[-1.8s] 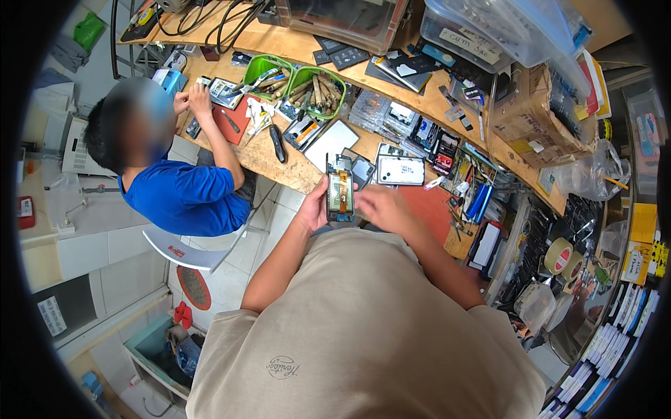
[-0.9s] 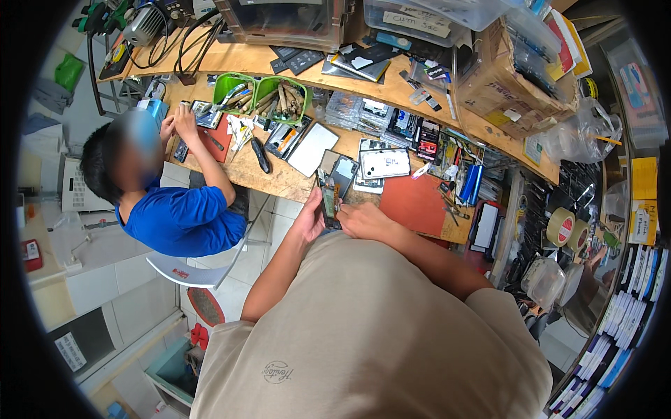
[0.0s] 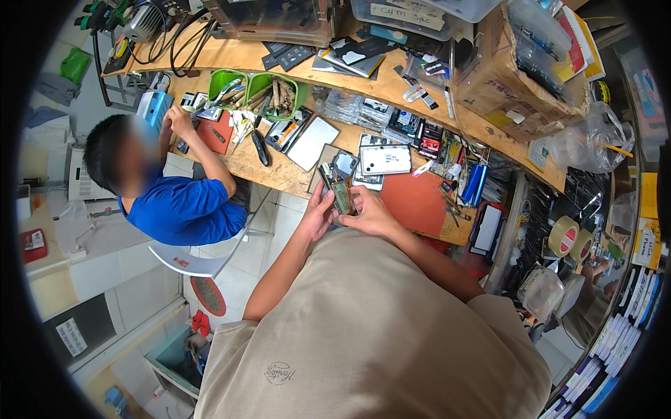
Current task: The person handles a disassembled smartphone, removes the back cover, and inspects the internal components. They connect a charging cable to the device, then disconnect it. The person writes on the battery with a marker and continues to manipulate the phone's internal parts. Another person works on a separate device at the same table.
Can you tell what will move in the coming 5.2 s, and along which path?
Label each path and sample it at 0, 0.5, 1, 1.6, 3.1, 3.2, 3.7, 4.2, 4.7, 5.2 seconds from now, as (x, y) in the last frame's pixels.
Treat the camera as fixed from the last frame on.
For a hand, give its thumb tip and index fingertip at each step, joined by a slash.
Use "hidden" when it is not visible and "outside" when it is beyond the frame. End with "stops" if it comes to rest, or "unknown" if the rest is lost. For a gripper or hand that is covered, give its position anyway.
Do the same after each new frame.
phone display panel with orange flex cable: (326, 182) (314, 175) (307, 160) (303, 155) (293, 161) (290, 159) (287, 162) (289, 183) (284, 182) (335, 172)
opened phone body with battery: (342, 194) (321, 181) (316, 171) (314, 164) (306, 171) (305, 167) (302, 168) (341, 158) (342, 172) (350, 180)
left hand: (331, 191)/(329, 175) (315, 178)/(316, 166) (307, 158)/(312, 154) (304, 159)/(313, 149) (297, 175)/(299, 148) (295, 172)/(297, 147) (291, 171)/(297, 147) (278, 167)/(303, 175) (285, 182)/(288, 178) (331, 175)/(330, 169)
right hand: (341, 219)/(351, 193) (322, 204)/(336, 181) (315, 180)/(322, 181) (319, 184)/(323, 183) (297, 200)/(319, 177) (297, 198)/(320, 174) (295, 196)/(318, 178) (326, 176)/(349, 171) (324, 185)/(352, 186) (347, 192)/(359, 188)

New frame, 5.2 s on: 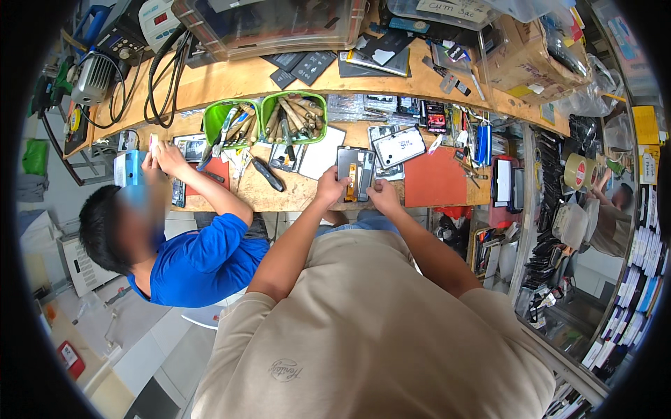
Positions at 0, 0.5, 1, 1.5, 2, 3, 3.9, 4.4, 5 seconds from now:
phone display panel with orange flex cable: (349, 174) (347, 173) (347, 179) (349, 178) (352, 177) (237, 142) (264, 141) (269, 121) (251, 115)
opened phone body with battery: (365, 176) (361, 170) (362, 180) (363, 180) (368, 174) (244, 132) (273, 144) (279, 123) hidden
left hand: (348, 178)/(343, 172) (342, 184)/(331, 172) (328, 210)/(325, 207) (334, 199)/(332, 199) (338, 193)/(342, 191) (237, 162)/(242, 156) (247, 154)/(249, 154) (255, 139)/(259, 140) (241, 138)/(244, 137)
right hand: (367, 189)/(376, 181) (359, 183)/(363, 179) (370, 148)/(369, 147) (371, 171)/(371, 164) (363, 188)/(366, 185) (381, 192)/(386, 192) (384, 189)/(388, 189) (397, 199)/(401, 198) (406, 216)/(409, 216)

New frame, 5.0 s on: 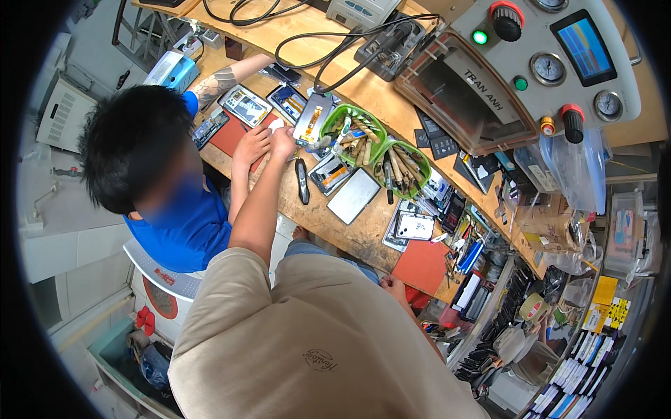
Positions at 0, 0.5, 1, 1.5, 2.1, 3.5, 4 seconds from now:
phone display panel with orange flex cable: (312, 118) (318, 151) hidden hidden hidden hidden hidden
white tablet panel with dark rim: (353, 196) (353, 196) (353, 196) (353, 196) (387, 246) hidden hidden
left hand: (292, 130)/(293, 131) (301, 142)/(300, 144) (308, 153)/(305, 152) (333, 228)/(328, 226) (387, 265)/(372, 275) (322, 264)/(318, 266) (280, 309)/(278, 312)
right hand: (381, 280)/(382, 282) (386, 282)/(388, 283) (376, 291)/(378, 290) (377, 279)/(378, 278) (407, 268)/(402, 262) (415, 264)/(412, 277) (435, 239)/(436, 232)

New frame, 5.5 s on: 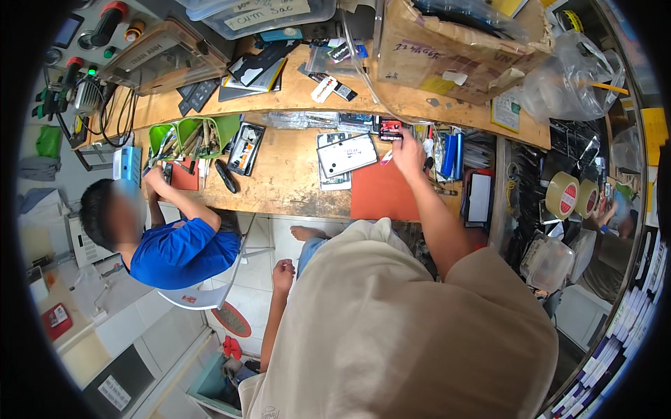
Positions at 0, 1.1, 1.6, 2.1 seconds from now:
smartphone with lit red screen: (391, 130) (399, 124) (299, 224) (239, 280)
left hand: (289, 261)/(290, 261) (299, 235)/(303, 234) (275, 193)/(287, 161) (215, 264)/(208, 238)
right hand: (397, 142)/(398, 132) (385, 139)/(407, 128) (315, 259)/(315, 204) (263, 298)/(246, 258)

